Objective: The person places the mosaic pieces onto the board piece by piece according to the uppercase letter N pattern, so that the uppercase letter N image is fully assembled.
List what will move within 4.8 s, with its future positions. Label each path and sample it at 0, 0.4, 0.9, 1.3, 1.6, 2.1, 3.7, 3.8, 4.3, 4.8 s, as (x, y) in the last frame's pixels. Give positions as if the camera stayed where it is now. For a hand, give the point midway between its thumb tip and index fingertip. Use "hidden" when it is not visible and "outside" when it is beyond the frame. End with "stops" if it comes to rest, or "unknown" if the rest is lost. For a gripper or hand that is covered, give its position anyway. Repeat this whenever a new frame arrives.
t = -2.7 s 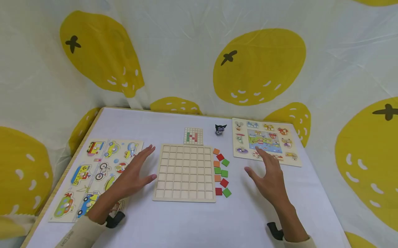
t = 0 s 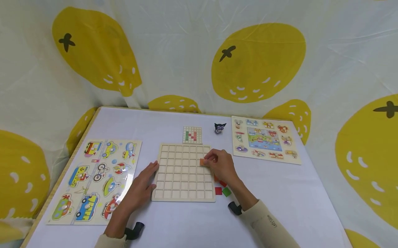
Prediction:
orange square mosaic tile: (203, 163) (196, 166) (194, 166) (194, 164) stops
right hand: (207, 161) (201, 166) (199, 166) (199, 163) (198, 162) (197, 162) (218, 164) stops

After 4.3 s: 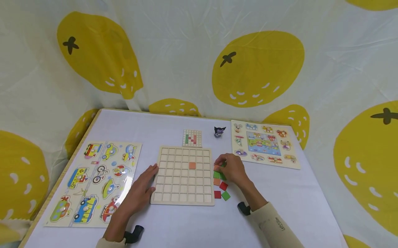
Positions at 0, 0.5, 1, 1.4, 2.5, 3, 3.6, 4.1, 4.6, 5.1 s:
orange square mosaic tile: (216, 167) (214, 167) (205, 169) (197, 172) (192, 172) stops
right hand: (219, 168) (217, 166) (209, 170) (202, 172) (198, 173) (214, 171) (220, 183) (219, 185) (220, 185) (218, 181)

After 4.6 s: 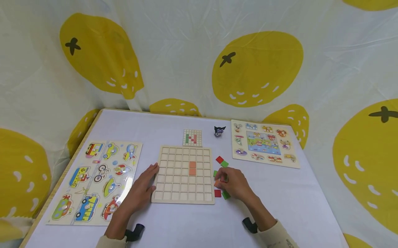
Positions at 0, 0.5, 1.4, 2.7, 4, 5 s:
orange square mosaic tile: (216, 184) (214, 180) (196, 179) (192, 179) stops
right hand: (220, 184) (218, 180) (202, 179) (202, 173) (223, 159) (220, 161)

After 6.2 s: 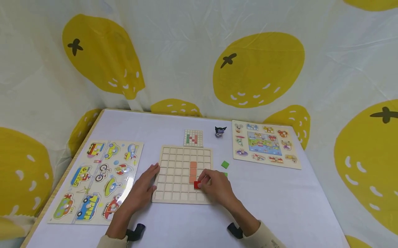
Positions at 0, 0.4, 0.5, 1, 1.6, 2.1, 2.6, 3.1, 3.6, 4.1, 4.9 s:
red square mosaic tile: hidden hidden hidden hidden hidden (217, 194) (218, 193) (219, 192) (211, 190) (201, 185) (188, 179)
right hand: (203, 184) (200, 186) (199, 186) (198, 188) (211, 186) (221, 192) (221, 195) (223, 193) (216, 189) (206, 185) (192, 178)

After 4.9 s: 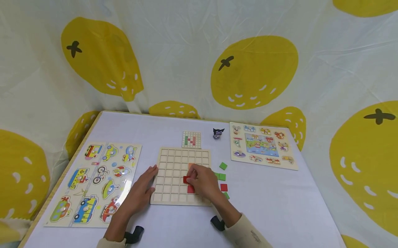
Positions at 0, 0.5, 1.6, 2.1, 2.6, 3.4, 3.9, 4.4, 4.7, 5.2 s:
red square mosaic tile: (224, 187) (224, 187) (224, 187) (224, 187) (224, 188) (219, 187) (206, 182) (193, 176) (187, 174) (179, 172)
right hand: (190, 179) (188, 180) (205, 177) (223, 181) (228, 187) (223, 185) (211, 181) (197, 174) (191, 173) (183, 172)

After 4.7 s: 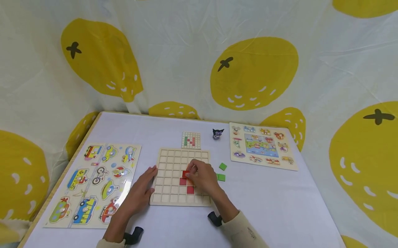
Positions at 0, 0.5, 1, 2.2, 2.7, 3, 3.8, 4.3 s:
red square mosaic tile: (186, 174) (178, 173) stops
green square mosaic tile: (217, 176) (217, 176) (217, 176) (217, 176) (215, 175) (215, 176) (200, 171) (184, 168)
right hand: (190, 174) (182, 172) (180, 172) (210, 173) (217, 176) (218, 177) (204, 171) (189, 167)

